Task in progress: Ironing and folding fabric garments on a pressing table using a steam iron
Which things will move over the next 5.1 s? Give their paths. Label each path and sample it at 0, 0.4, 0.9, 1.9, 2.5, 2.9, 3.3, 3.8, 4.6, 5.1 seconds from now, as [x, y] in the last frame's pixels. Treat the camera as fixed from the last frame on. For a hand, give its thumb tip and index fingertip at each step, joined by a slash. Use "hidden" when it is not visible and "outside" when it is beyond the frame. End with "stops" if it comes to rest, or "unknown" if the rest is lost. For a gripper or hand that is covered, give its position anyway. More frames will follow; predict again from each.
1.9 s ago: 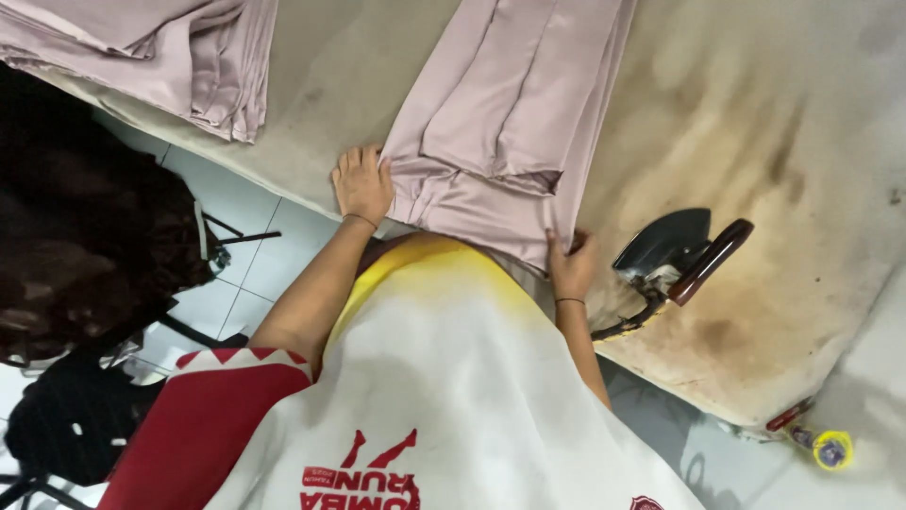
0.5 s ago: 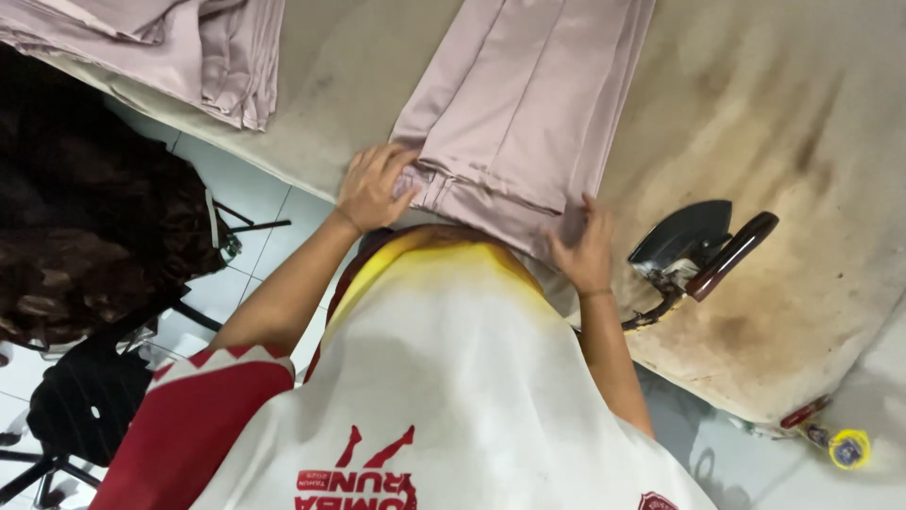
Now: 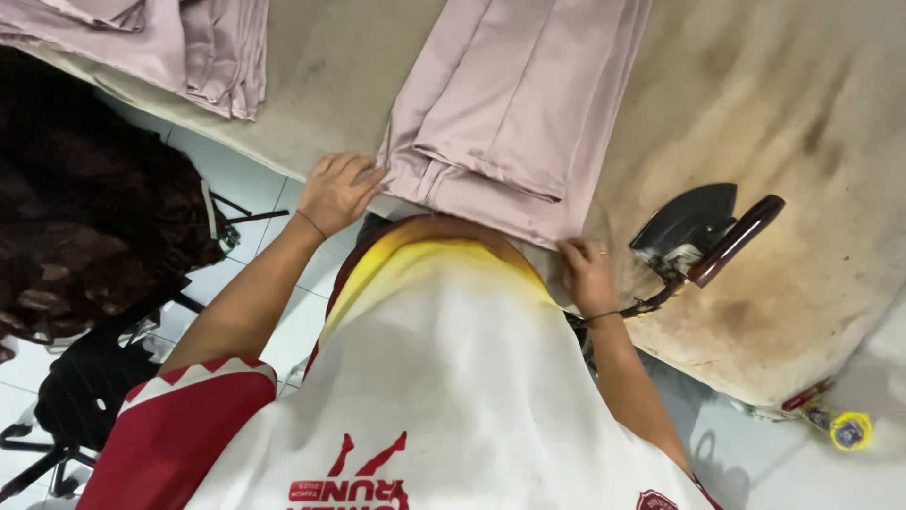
pink satin trousers: [512, 108] [513, 112] [537, 96] [534, 89] [534, 89] [534, 89] [534, 89] [578, 39] [572, 8] outside
black steam iron with brown handle: [701, 234] [701, 227] [675, 202] [523, 167] [615, 179] [699, 215] [713, 212] stops
left hand: [383, 186]/[388, 170] [410, 137]/[396, 125] [420, 147]/[419, 136] [384, 130]/[378, 117] [373, 137]/[366, 122] [369, 81]/[366, 71] outside outside outside unknown
right hand: [566, 258]/[557, 244] [707, 214]/[777, 225] [692, 196]/[738, 165] [511, 171]/[527, 159] [615, 158]/[680, 130] [702, 183]/[802, 171] outside outside outside outside

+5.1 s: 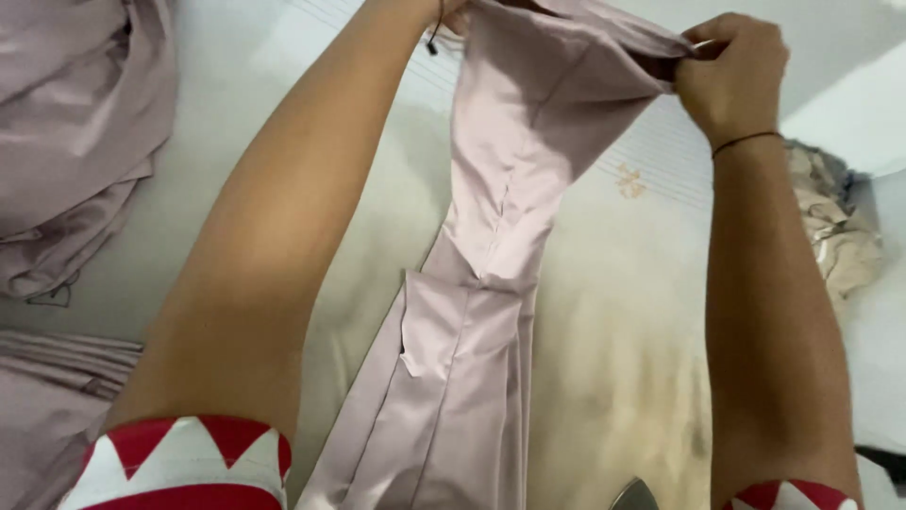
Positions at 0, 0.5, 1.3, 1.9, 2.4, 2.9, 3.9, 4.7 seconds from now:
pink satin trousers: [478, 276] [468, 343] [431, 426] [437, 443] [433, 429] stops
black steam iron with brown handle: [636, 497] [636, 497] [636, 497] [636, 497] outside outside outside [515, 320]
right hand: [686, 73]/[679, 47] [737, 177]/[750, 164] outside outside outside outside outside [511, 284]/[537, 310]

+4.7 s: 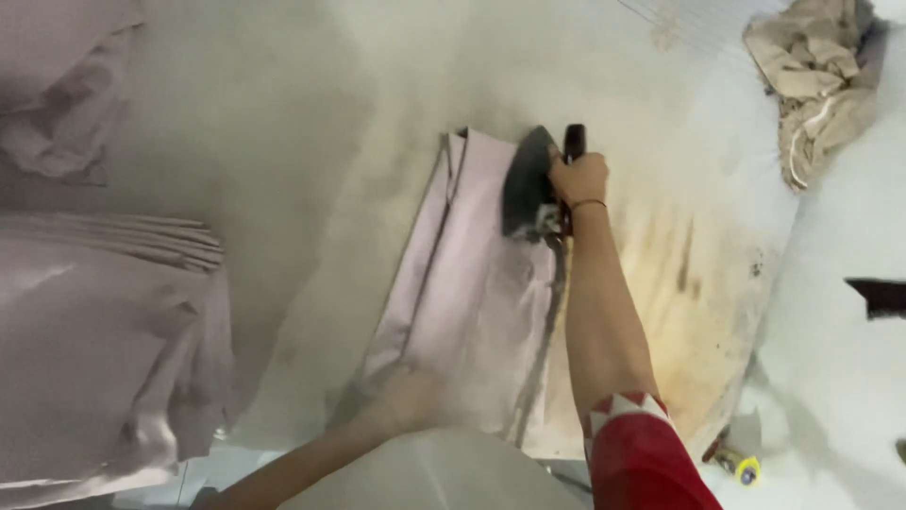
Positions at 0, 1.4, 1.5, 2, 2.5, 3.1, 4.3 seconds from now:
pink satin trousers: [460, 283] [471, 281] [472, 282] [459, 288] [455, 330] [456, 335] [451, 340]
black steam iron with brown handle: [542, 184] [577, 313] [610, 305] [657, 295] stops
left hand: [461, 419]/[442, 399] [468, 143]/[479, 106] [463, 146]/[473, 126] [459, 170]/[469, 162] [442, 406]/[449, 399] [434, 437]/[439, 415] [420, 308]/[414, 296]
right hand: [550, 148]/[571, 173] [600, 306]/[614, 303] [631, 293]/[659, 297] [546, 200]/[554, 203] [532, 394]/[528, 381] [522, 425]/[526, 402] [556, 319]/[555, 312]

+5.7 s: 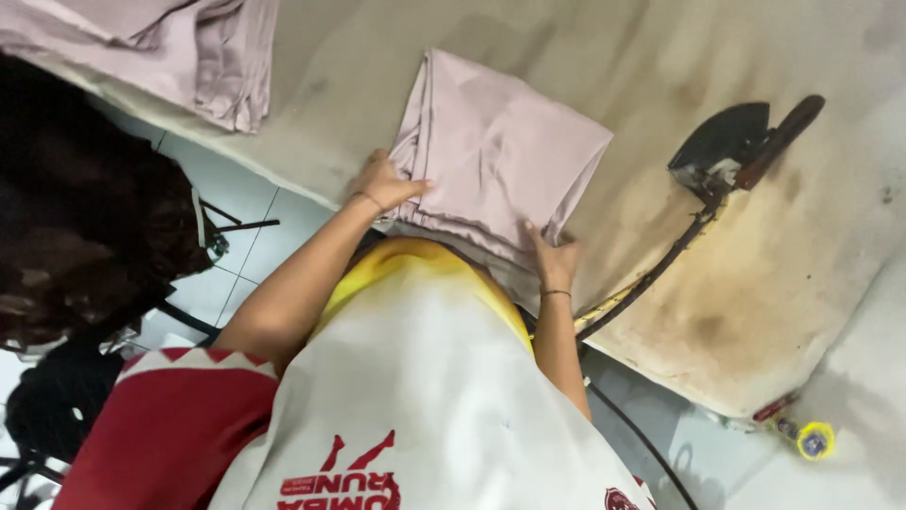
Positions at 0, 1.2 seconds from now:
pink satin trousers: [495, 156] outside
left hand: [429, 185]/[391, 164] outside
right hand: [523, 220]/[559, 230] outside

